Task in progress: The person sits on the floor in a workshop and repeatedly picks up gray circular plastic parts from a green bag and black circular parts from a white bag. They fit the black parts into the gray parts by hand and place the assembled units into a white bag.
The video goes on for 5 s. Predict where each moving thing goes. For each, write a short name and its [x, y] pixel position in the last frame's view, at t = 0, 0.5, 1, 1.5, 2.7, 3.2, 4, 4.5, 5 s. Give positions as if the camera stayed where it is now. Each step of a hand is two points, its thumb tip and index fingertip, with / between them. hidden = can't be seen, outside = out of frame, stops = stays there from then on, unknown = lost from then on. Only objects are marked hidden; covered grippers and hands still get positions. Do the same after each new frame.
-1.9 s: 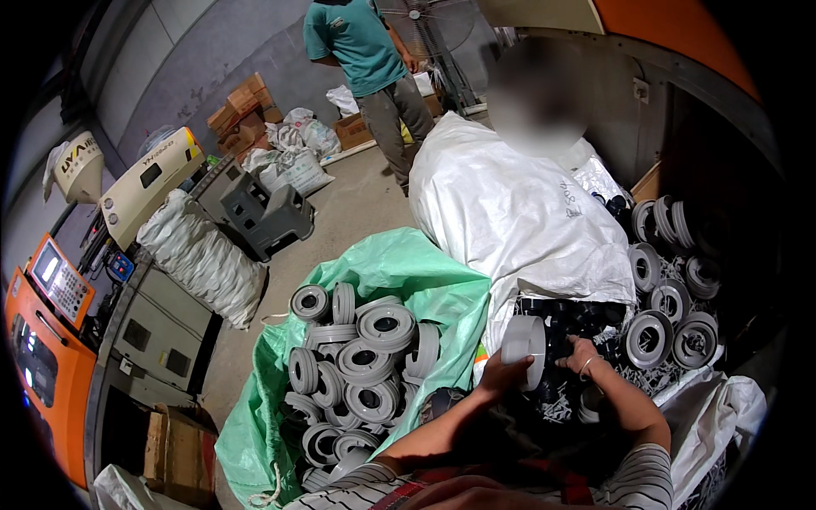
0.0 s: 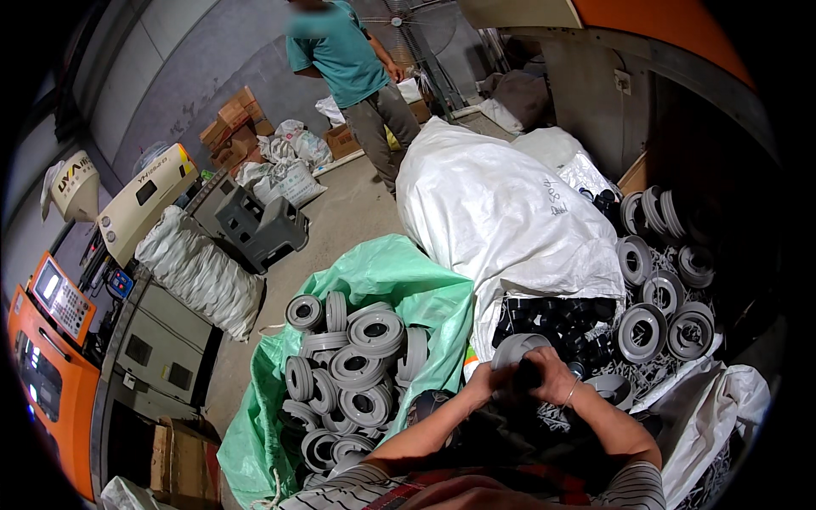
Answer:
gray plastic wheel: [520, 361] [523, 354] [543, 348] [550, 345] [564, 328] [557, 341] [553, 349] [546, 355] [520, 367]
black plastic cap: [527, 375] [536, 363] [536, 345] [542, 342] hidden [542, 336] [537, 341] [533, 344] [530, 356]
left hand: [513, 368]/[517, 368] [519, 378]/[520, 372] [528, 393]/[530, 357] [524, 389]/[523, 347] [544, 337]/[536, 318] [523, 382]/[533, 348] [528, 388]/[531, 351] [520, 394]/[521, 355] [524, 405]/[518, 370]
right hand: [528, 391]/[526, 357] [527, 373]/[536, 349] [553, 336]/[535, 336] [563, 329]/[546, 326] [566, 327]/[558, 315] [559, 335]/[545, 333] [553, 343]/[541, 343] [551, 339]/[537, 338] [524, 370]/[522, 354]

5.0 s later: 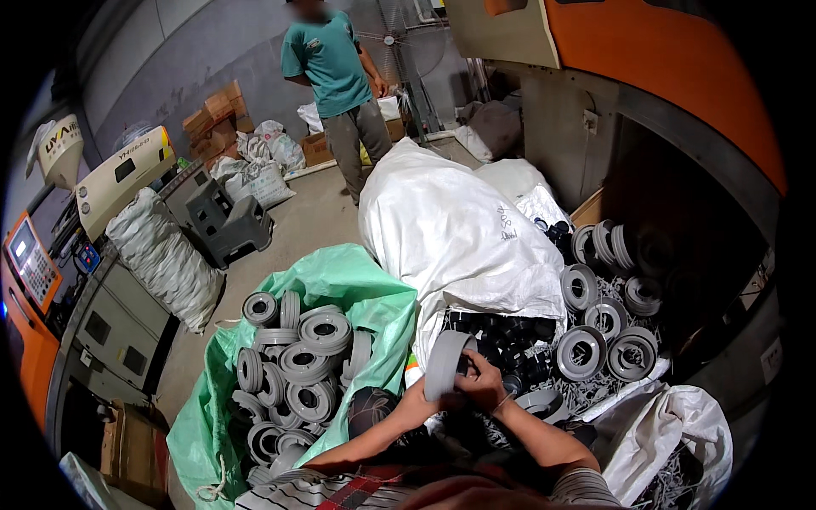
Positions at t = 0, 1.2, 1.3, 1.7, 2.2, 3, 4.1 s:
gray plastic wheel: [449, 366] [254, 405] [248, 430] stops
gray plastic wheel: [541, 404] [527, 425] [529, 424] [497, 383] [404, 375] [400, 378] [411, 423]
black plastic cap: [465, 363] hidden hidden [251, 430] stops
black plastic cap: hidden hidden hidden hidden [487, 360] [453, 369] [443, 416]
left hand: [455, 405]/[452, 374] [316, 402]/[289, 381] [331, 403]/[313, 385] [402, 406]/[405, 406] [418, 382]/[416, 370] [422, 382]/[425, 373] [422, 405]/[436, 406]
right hand: [459, 375]/[458, 361] [512, 433]/[525, 418] [514, 436]/[525, 423] [488, 408]/[493, 379] [474, 362]/[485, 352] [444, 386]/[460, 354] [448, 434]/[431, 408]

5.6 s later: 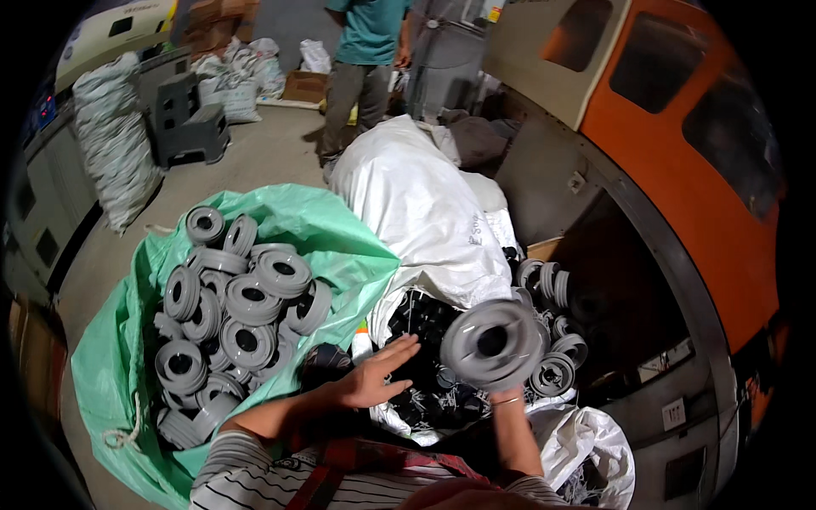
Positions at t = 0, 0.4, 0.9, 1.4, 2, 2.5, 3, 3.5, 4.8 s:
gray plastic wheel: [492, 344] [749, 337] [737, 176] [428, 326] [412, 359] [396, 367] [302, 339] hidden [205, 406]
gray plastic wheel: [511, 353] [511, 353] [511, 353] [511, 353] [511, 353] [511, 353] [511, 353] [506, 356] [397, 360]
black plastic cap: [491, 342] [596, 300] [741, 201] hidden hidden hidden hidden hidden hidden
left hand: [407, 384]/[419, 346] [377, 367]/[379, 353] [381, 345]/[384, 344] [406, 347]/[402, 316] [404, 401]/[414, 367] [388, 409]/[390, 374] [326, 389]/[314, 349] [286, 365]/[268, 335] [372, 360]/[371, 357]
right hand: [519, 336]/[503, 320] [747, 359]/[748, 340] [747, 197]/[734, 181] [433, 333]/[438, 313] [421, 365]/[421, 350] [404, 365]/[394, 359] [388, 375]/[393, 373] [482, 363]/[493, 350] [448, 364]/[450, 350]

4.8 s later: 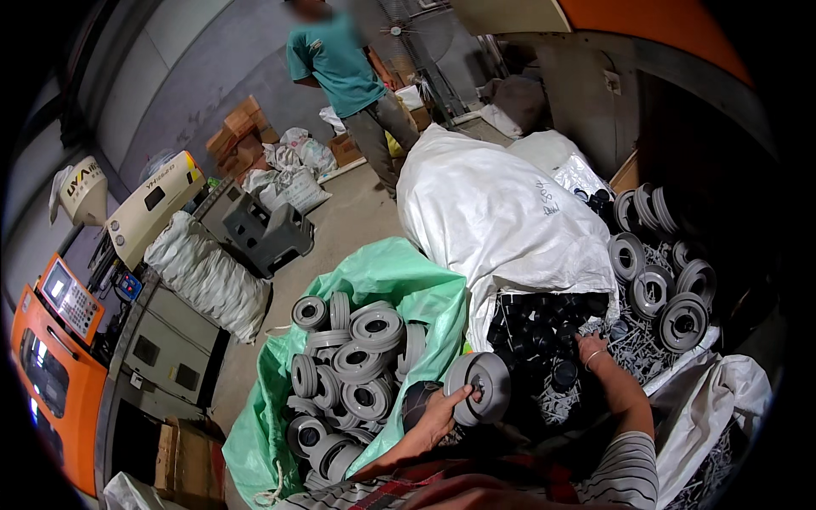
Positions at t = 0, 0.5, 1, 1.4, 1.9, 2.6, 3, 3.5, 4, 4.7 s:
gray plastic wheel: [477, 388] [482, 389] [483, 391] [477, 396] [513, 374] [354, 363] [331, 457] stops
gray plastic wheel: [682, 323] [682, 323] [682, 323] [682, 323] [682, 323] [684, 321] [663, 315] [507, 406] [461, 397] [475, 403]
black plastic cap: hidden [521, 363] [495, 394] [489, 398] [432, 385] [364, 364] hidden hidden hidden hidden
left hand: [467, 387]/[472, 383] [470, 387]/[480, 384] [478, 404]/[481, 391] [476, 412]/[480, 399] [481, 425]/[490, 391] [369, 391]/[343, 371] [467, 393]/[462, 373] [491, 394]/[496, 387] [477, 402]/[481, 381] [478, 409]/[485, 404]
right hand: [578, 356]/[579, 339] [535, 357]/[534, 343] [491, 413]/[494, 375] [483, 412]/[491, 385] [512, 376]/[500, 374] [649, 309]/[671, 312] [652, 320]/[656, 321] [549, 362]/[557, 339] [579, 384]/[573, 365] [499, 421]/[492, 382]

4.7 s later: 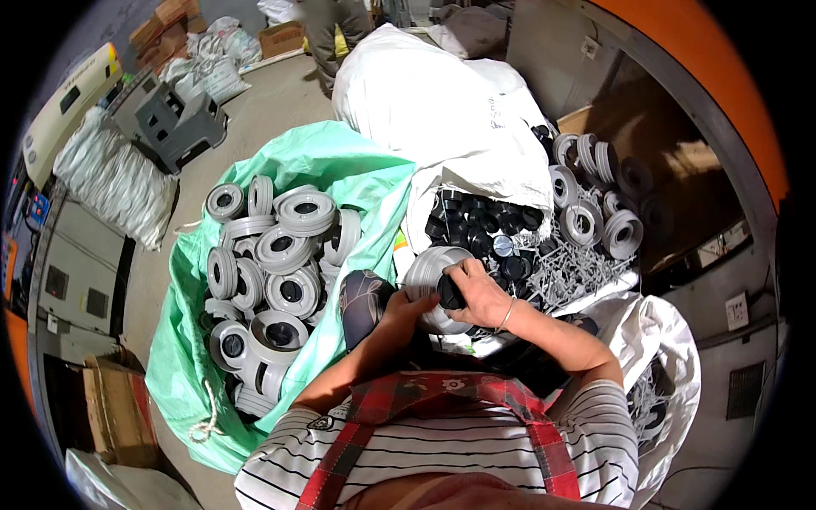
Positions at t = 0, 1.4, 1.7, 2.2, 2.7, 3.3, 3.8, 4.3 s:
gray plastic wheel: [437, 288] [331, 233] [316, 268] [297, 316] stops
gray plastic wheel: [580, 223] [580, 223] [580, 223] [533, 235] [429, 261] [423, 264] [437, 272] [442, 280]
gray plastic wheel: hidden hidden hidden [581, 252] [542, 277] stops
gray plastic wheel: [622, 235] [622, 235] [617, 239] [609, 252] [572, 281] stops
black plastic cap: hidden hidden hidden hidden hidden [566, 222] [565, 241] [552, 280]
left hand: [438, 295]/[441, 292] [363, 277]/[337, 248] [373, 256]/[353, 232] [481, 276]/[479, 254] [432, 268]/[430, 260] [425, 275]/[419, 266] [421, 277]/[433, 275] [427, 283]/[429, 280]
right hand: [453, 312]/[448, 269] [552, 232]/[570, 229] [593, 247]/[606, 250] [547, 256]/[550, 257] [476, 258]/[484, 248] [483, 253]/[484, 237] [449, 265]/[450, 254] [442, 300]/[441, 271]

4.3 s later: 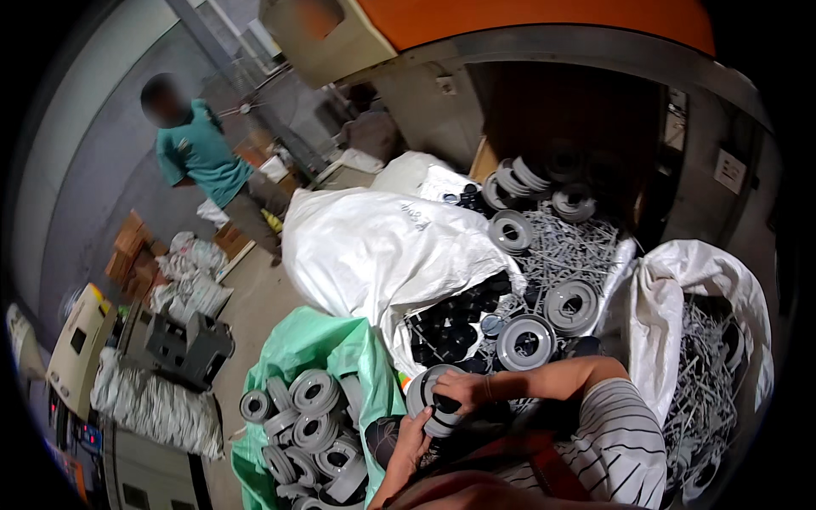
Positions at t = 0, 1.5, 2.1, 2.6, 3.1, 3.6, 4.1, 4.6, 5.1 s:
gray plastic wheel: [437, 399] [441, 388] [330, 424] [319, 446] [309, 466] [300, 484] stops
gray plastic wheel: [525, 344] [525, 344] [525, 344] [525, 344] [504, 342] [483, 340] [375, 395] [387, 392] [397, 393]
black plastic cap: [445, 400] hidden hidden hidden hidden [300, 486] stops
left hand: [426, 409]/[431, 403] [453, 422]/[429, 394] [361, 453]/[325, 440] [203, 455]/[152, 444] unknown
right hand: [451, 413]/[434, 392] [443, 385]/[430, 388] [446, 375]/[449, 378] [509, 361]/[504, 337] [510, 362]/[513, 340] [499, 344]/[503, 330] [448, 405]/[441, 398] [462, 372]/[470, 362] [444, 368]/[444, 352]

